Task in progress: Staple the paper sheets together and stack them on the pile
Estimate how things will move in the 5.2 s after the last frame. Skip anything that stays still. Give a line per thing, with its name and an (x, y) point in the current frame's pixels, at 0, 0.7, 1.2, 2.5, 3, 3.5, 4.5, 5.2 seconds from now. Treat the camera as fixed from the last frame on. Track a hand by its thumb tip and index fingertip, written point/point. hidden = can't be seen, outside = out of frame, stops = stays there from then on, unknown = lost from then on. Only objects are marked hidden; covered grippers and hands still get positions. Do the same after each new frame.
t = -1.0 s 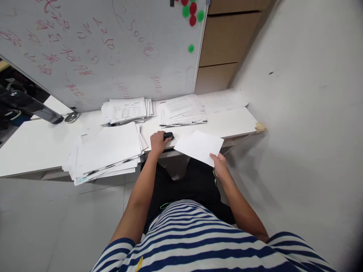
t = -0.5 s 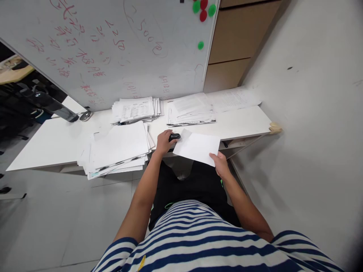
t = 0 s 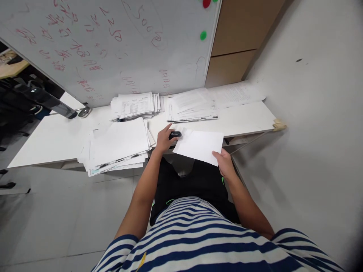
blank white paper sheets: (199, 146) (196, 146) (195, 144) (195, 146) (204, 141) (213, 137) (133, 104) (133, 104)
left hand: (178, 138)/(176, 132) (178, 138)/(177, 133) (181, 121)/(178, 123) (181, 122)/(179, 128) (176, 135)/(172, 135) (179, 138)/(172, 133) stops
right hand: (212, 152)/(211, 147) (209, 151)/(207, 147) (209, 147)/(207, 145) (209, 149)/(207, 148) (219, 143)/(219, 144) (230, 143)/(230, 142) (172, 105)/(174, 97) (195, 109)/(198, 100)

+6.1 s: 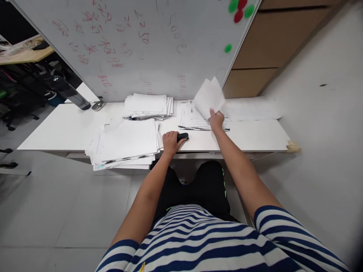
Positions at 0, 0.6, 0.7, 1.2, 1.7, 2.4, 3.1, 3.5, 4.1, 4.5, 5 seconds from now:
blank white paper sheets: (209, 98) (224, 124) (227, 122) (214, 123) (206, 132) (220, 145) (206, 153) (201, 154) (201, 157) (204, 154) (221, 155)
left hand: (185, 139)/(179, 134) (205, 129)/(204, 129) (205, 131)/(201, 132) (204, 130)/(199, 125) (203, 129)/(200, 127) (193, 132)/(186, 127) (182, 141)/(180, 138) (184, 128)/(179, 121) (196, 128)/(194, 126) (187, 141)/(186, 134) (184, 145)/(181, 139)
right hand: (210, 108)/(211, 117) (238, 128)/(238, 139) (240, 127)/(238, 138) (221, 128)/(219, 125) (213, 134)/(211, 131) (227, 158)/(225, 156) (220, 161)/(218, 161) (215, 160)/(213, 159) (212, 165)/(210, 165) (218, 162)/(215, 165) (237, 166)/(233, 167)

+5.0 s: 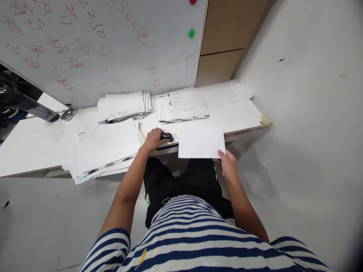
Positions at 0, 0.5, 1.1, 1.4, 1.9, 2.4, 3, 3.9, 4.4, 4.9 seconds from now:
black stapler: (164, 136) (164, 134) (164, 133) (162, 132) (164, 132) (164, 132) (164, 131) (158, 131) stops
blank white paper sheets: (201, 142) (197, 143) (169, 114) (124, 106) stops
white paper sheets with faint writing: hidden hidden hidden hidden (185, 101) (185, 102) (177, 94) (194, 134) (189, 120) (180, 122)
left hand: (166, 139)/(163, 134) (167, 137)/(162, 132) (167, 136)/(163, 131) (167, 135)/(163, 130) (168, 135)/(163, 132) (168, 133)/(163, 131) (168, 133)/(162, 131) (186, 127)/(184, 122) (183, 121)/(181, 117) (179, 128)/(178, 126)
right hand: (217, 149)/(215, 151) (214, 151)/(213, 153) (186, 124)/(185, 127) (140, 106)/(142, 108) (175, 109)/(180, 100) (175, 106)/(181, 101) (181, 102)/(182, 101) (214, 121)/(203, 127) (198, 124)/(195, 123) (192, 132)/(191, 131)

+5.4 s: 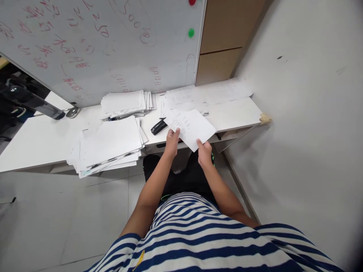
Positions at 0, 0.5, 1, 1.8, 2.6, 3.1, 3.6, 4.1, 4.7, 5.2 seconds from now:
black stapler: (159, 126) (163, 125) (166, 126) (168, 128) (167, 127) (167, 127) (167, 128) stops
white paper sheets with faint writing: (191, 128) (195, 137) (194, 134) (193, 136) (189, 137) (189, 137) (189, 139) (190, 138) (192, 133) (191, 134)
left hand: (178, 127)/(177, 125) (164, 127)/(161, 124) (166, 129)/(164, 125) (168, 131)/(166, 126) (168, 130)/(165, 126) (167, 130)/(165, 126) (168, 131)/(166, 126) (168, 117)/(168, 125) (175, 118)/(172, 126) (175, 118)/(172, 126)
right hand: (197, 139)/(198, 137) (207, 144)/(207, 142) (206, 139)/(206, 137) (205, 140)/(205, 138) (202, 139)/(200, 143) (201, 141)/(200, 140) (201, 143)/(200, 142) (203, 140)/(201, 140) (206, 134)/(206, 133) (201, 138)/(198, 138)

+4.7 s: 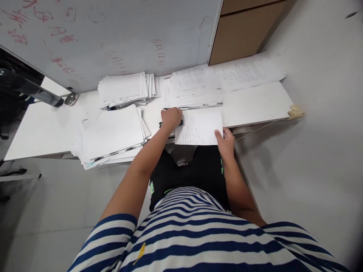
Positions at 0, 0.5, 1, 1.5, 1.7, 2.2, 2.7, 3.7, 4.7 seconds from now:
white paper sheets with faint writing: (199, 128) (198, 128) (197, 125) (198, 124) (199, 122) (199, 127) (228, 115) (163, 81) (121, 89)
left hand: (181, 109)/(177, 118) (180, 109)/(177, 118) (179, 110)/(177, 118) (178, 110)/(176, 118) (177, 110)/(175, 118) (169, 102)/(169, 114) (176, 126)/(171, 120) (178, 128)/(172, 123) (176, 126)/(170, 121)
right hand: (216, 131)/(216, 128) (209, 134)/(205, 134) (197, 134)/(197, 132) (198, 132)/(200, 129) (200, 129)/(201, 127) (199, 134)/(200, 132) (226, 124)/(224, 123) (158, 91)/(160, 92) (183, 93)/(194, 84)

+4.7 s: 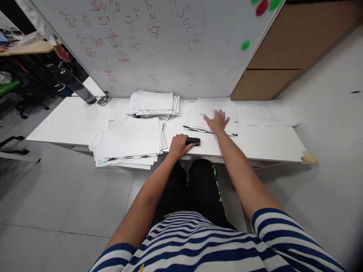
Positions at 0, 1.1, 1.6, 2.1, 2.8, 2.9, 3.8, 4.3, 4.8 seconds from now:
black stapler: (192, 141) (192, 141) (191, 141) (187, 136) (179, 134) (179, 134) (179, 134) (179, 134) (185, 134)
white printed paper sheets: (216, 109) (211, 108) (210, 107) (219, 104) (206, 152) (206, 153) (204, 141) (218, 146) (227, 166)
left hand: (194, 144)/(188, 138) (194, 144)/(188, 138) (194, 144)/(188, 138) (191, 139)/(185, 131) (195, 140)/(194, 139) (200, 145)/(195, 138) (202, 144)/(199, 143) (212, 157)/(208, 154) (189, 137)/(185, 130)
right hand: (205, 116)/(215, 111) (210, 115)/(210, 114) (212, 114)/(213, 114) (218, 117)/(215, 125) (220, 156)/(218, 152) (219, 154)/(219, 154) (218, 149)/(213, 146) (222, 163)/(220, 159) (237, 177)/(238, 172)

